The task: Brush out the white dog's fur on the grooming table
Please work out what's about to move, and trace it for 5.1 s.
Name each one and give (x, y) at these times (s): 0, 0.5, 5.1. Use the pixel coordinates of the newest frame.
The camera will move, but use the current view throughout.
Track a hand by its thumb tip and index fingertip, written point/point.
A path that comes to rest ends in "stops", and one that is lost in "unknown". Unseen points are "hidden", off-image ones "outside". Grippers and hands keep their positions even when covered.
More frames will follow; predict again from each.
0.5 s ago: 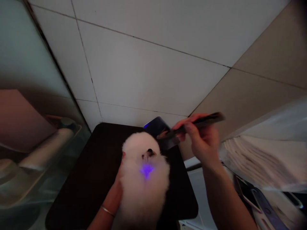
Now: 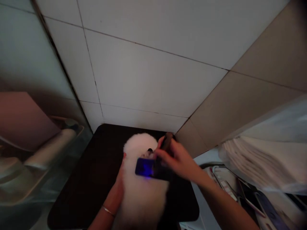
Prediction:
slicker brush: (157, 165) (187, 156) (154, 178)
right hand: (162, 147)/(163, 145) (184, 152)/(192, 151) outside

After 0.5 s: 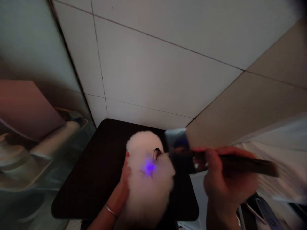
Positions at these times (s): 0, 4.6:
slicker brush: (197, 158) (156, 177)
right hand: (193, 154)/(203, 154) outside/(152, 229)

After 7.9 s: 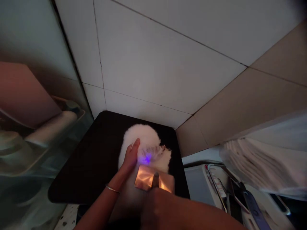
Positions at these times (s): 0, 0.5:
slicker brush: (155, 183) (154, 170)
right hand: (144, 229)/(153, 224) (138, 225)/(141, 216)

